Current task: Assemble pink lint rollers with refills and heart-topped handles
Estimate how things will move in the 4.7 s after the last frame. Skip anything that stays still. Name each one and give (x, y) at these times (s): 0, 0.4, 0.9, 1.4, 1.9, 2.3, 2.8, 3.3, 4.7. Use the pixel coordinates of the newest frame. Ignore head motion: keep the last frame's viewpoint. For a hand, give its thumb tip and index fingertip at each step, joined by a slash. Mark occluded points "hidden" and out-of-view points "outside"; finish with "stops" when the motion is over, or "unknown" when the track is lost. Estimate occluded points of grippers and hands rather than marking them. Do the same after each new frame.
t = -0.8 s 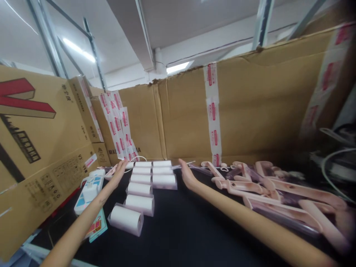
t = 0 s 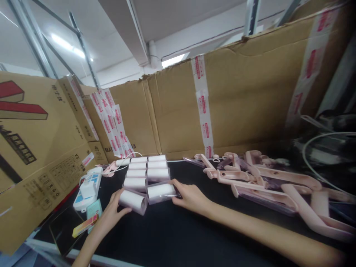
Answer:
white lint refill roll: (161, 191) (158, 182) (162, 185) (161, 183) (163, 187) (183, 189) (188, 206) (178, 193) (185, 198)
translucent purple roller cover: (161, 199) (159, 188) (163, 191) (163, 189) (171, 193) (193, 193) (203, 186) (197, 172) (189, 173)
thin clear-handled screwdriver: (171, 196) (168, 187) (181, 162) (194, 173) (216, 196) (230, 198) stops
round pink end cap: hidden hidden hidden hidden hidden hidden (194, 195) (195, 208) (185, 187)
round pink end cap: hidden hidden hidden hidden hidden hidden (208, 204) (212, 225) (212, 225)
left hand: (127, 208)/(125, 192) (131, 202)/(123, 183) (118, 174)/(124, 170) (155, 191)/(157, 179) (177, 199)/(181, 187) (198, 193)/(191, 177) (183, 184)/(186, 185) (186, 189)/(179, 179) (192, 198)/(182, 179)
right hand: (176, 198)/(171, 187) (172, 190)/(170, 178) (167, 154)/(160, 155) (194, 180)/(191, 182) (228, 198)/(210, 186) (211, 214)/(210, 176) (212, 194)/(210, 178) (195, 180)/(200, 158) (196, 199)/(186, 182)

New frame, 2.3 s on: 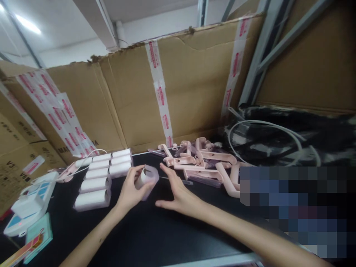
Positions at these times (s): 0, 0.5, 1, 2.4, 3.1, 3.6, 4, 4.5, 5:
white lint refill roll: (145, 179) (148, 193) (140, 183) (146, 186) (141, 184) (139, 181) (138, 178) (139, 182) (149, 189)
translucent purple roller cover: (150, 182) (159, 173) (155, 161) (143, 167) stops
round pink end cap: hidden (147, 185) (147, 197) (138, 180) (133, 177) (131, 175) (126, 173) (126, 175) (131, 179)
round pink end cap: hidden (157, 191) (158, 211) (158, 211) (138, 189) (140, 185) (142, 180) (141, 188) (153, 201)
pink roller frame: hidden hidden hidden hidden hidden hidden (185, 155) (180, 154) (152, 185)
left hand: (150, 182)/(146, 168) (139, 175)/(143, 176) (141, 180)/(136, 171) (146, 188)/(139, 170) (133, 173)/(140, 175) (130, 173)/(139, 173) (131, 171)/(137, 170) (132, 173)/(136, 174) (141, 181)/(138, 178)
right hand: (159, 200)/(161, 164) (162, 181)/(163, 165) (150, 170)/(156, 148) (146, 190)/(139, 174) (139, 197)/(138, 188) (141, 194)/(134, 183) (168, 160)/(164, 154) (175, 157)/(177, 159) (147, 171)/(144, 171)

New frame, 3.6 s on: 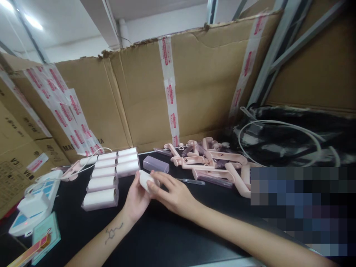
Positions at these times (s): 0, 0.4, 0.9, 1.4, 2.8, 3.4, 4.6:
white lint refill roll: (147, 181) (147, 178) (146, 182) (155, 190) (155, 207) (177, 163) (157, 183)
translucent purple roller cover: (156, 165) (156, 165) (156, 165) (156, 165) (156, 165) (156, 165) (160, 192)
round pink end cap: (152, 185) (153, 180) (153, 188) (167, 202) hidden hidden hidden
pink roller frame: hidden (197, 155) (191, 154) (168, 185) (164, 202) (177, 150) (160, 176)
left hand: (140, 172)/(150, 172) (141, 171)/(147, 169) (144, 173)/(147, 174) (154, 181)/(149, 178) (157, 220)/(161, 198) (157, 192)/(154, 157) (160, 188)/(155, 170)
right hand: (155, 194)/(147, 183) (179, 159)/(174, 153) (185, 157)/(187, 159) (160, 171)/(156, 171) (171, 207)/(164, 208) (178, 152)/(175, 153) (162, 192)/(159, 175)

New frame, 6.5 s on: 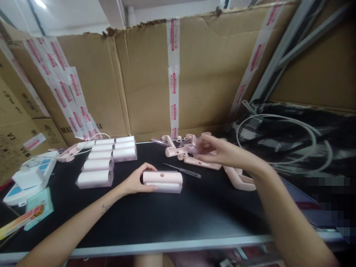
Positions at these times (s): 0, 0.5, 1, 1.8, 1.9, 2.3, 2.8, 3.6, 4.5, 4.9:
white lint refill roll: (163, 185) (162, 184) (162, 185) (155, 187) (155, 187) (156, 190) (153, 188) (151, 188) (150, 190) (150, 191)
translucent purple roller cover: (164, 190) (163, 188) (162, 189) (155, 192) (155, 192) (156, 194) (153, 193) (151, 192) (150, 194) (150, 195)
pink roller frame: (162, 177) (162, 176) (161, 177) (155, 179) (155, 179) (160, 181) (157, 179) (155, 180) (153, 181) (151, 181)
translucent purple handle tube: (194, 147) (160, 166) (155, 171) (155, 164) (155, 164) (155, 169) (151, 167) (149, 166) (149, 168) (149, 169)
pink heart-shaped handle topper: hidden hidden hidden hidden hidden hidden (178, 135) (145, 143) (147, 145) (151, 143)
left hand: (156, 189)/(156, 172) (155, 189)/(156, 169) (156, 189)/(156, 174) (157, 168)/(151, 140) (165, 156)/(161, 140) (170, 152)/(155, 160) (149, 142)/(156, 160) (140, 137)/(160, 152) (151, 137)/(153, 160) (152, 137)/(160, 159)
right hand: (194, 157)/(195, 154) (165, 173)/(167, 169) (160, 173)/(161, 167) (197, 136)/(195, 136) (204, 138)/(200, 137) (182, 137)/(180, 135) (175, 133)/(178, 135) (148, 149)/(148, 149) (148, 150)/(147, 150) (149, 152)/(141, 161)

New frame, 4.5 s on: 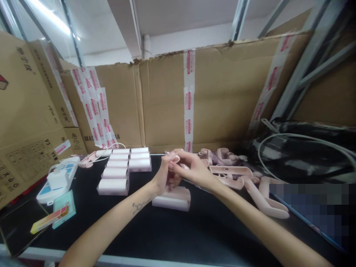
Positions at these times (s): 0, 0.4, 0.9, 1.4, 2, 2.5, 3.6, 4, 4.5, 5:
white lint refill roll: (171, 202) (172, 203) (170, 202) (169, 204) (170, 192) (161, 150) (164, 153) stops
translucent purple roller cover: (171, 207) (172, 207) (170, 207) (169, 208) (170, 197) (160, 153) (166, 155) stops
white lint refill roll: (140, 162) (140, 162) (140, 162) (140, 162) (140, 162) (140, 162) (170, 183) (171, 176) (181, 174) (184, 172)
translucent purple roller cover: (140, 168) (140, 168) (140, 168) (140, 168) (140, 168) (140, 168) (172, 188) (168, 177) (152, 166) (198, 155)
pink roller frame: (174, 194) (173, 194) (171, 194) (170, 195) (170, 183) (162, 146) (163, 149) stops
translucent purple handle tube: (171, 180) (173, 181) (168, 183) (166, 185) (171, 169) (169, 139) (163, 139) stops
pink heart-shaped handle topper: (175, 159) (176, 158) (173, 159) (169, 161) (170, 151) (176, 131) (163, 128) stops
round pink end cap: hidden hidden hidden hidden hidden hidden hidden hidden (153, 165) (199, 166)
round pink end cap: hidden hidden hidden hidden hidden hidden hidden hidden (197, 168) (210, 169)
left hand: (170, 151)/(172, 173) (173, 152)/(180, 173) (173, 154)/(172, 173) (170, 154)/(170, 172) (147, 157)/(147, 158) unknown
right hand: (169, 163)/(168, 163) (169, 165)/(162, 173) (167, 167)/(152, 171) (164, 169)/(147, 174) (178, 193)/(172, 177) (164, 154)/(164, 146) (182, 182)/(179, 165) (184, 174)/(184, 162) (189, 172)/(189, 162) (198, 161)/(195, 162)

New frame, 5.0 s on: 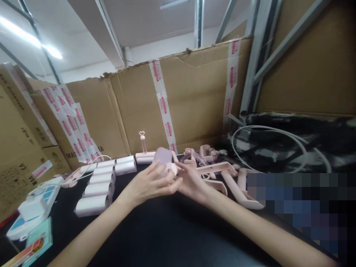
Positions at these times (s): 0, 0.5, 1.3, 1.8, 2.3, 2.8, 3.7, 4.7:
white lint refill roll: (162, 177) (165, 174) (161, 195) (153, 203) (145, 193) (159, 177) (171, 189) (138, 194)
translucent purple roller cover: (162, 161) (135, 178) (131, 178) stops
round pink end cap: (172, 170) (185, 162) (168, 175) (161, 187) (144, 176) (149, 162) (159, 186) (121, 188)
round pink end cap: (185, 171) (197, 170) hidden hidden (182, 194) (177, 200) (188, 193) (155, 200)
left hand: (162, 181)/(178, 179) (135, 182)/(125, 169) (163, 190)/(159, 183) (159, 184)/(163, 191) (141, 171)/(152, 181) (145, 160)/(158, 165) (162, 185)/(175, 179) (124, 183)/(139, 184)
right hand: (174, 164)/(170, 165) (184, 162)/(180, 155) (171, 171)/(166, 158) (165, 195)/(155, 172) (173, 170)/(169, 170) (171, 179)/(168, 177) (180, 162)/(167, 160) (152, 201)/(148, 189)

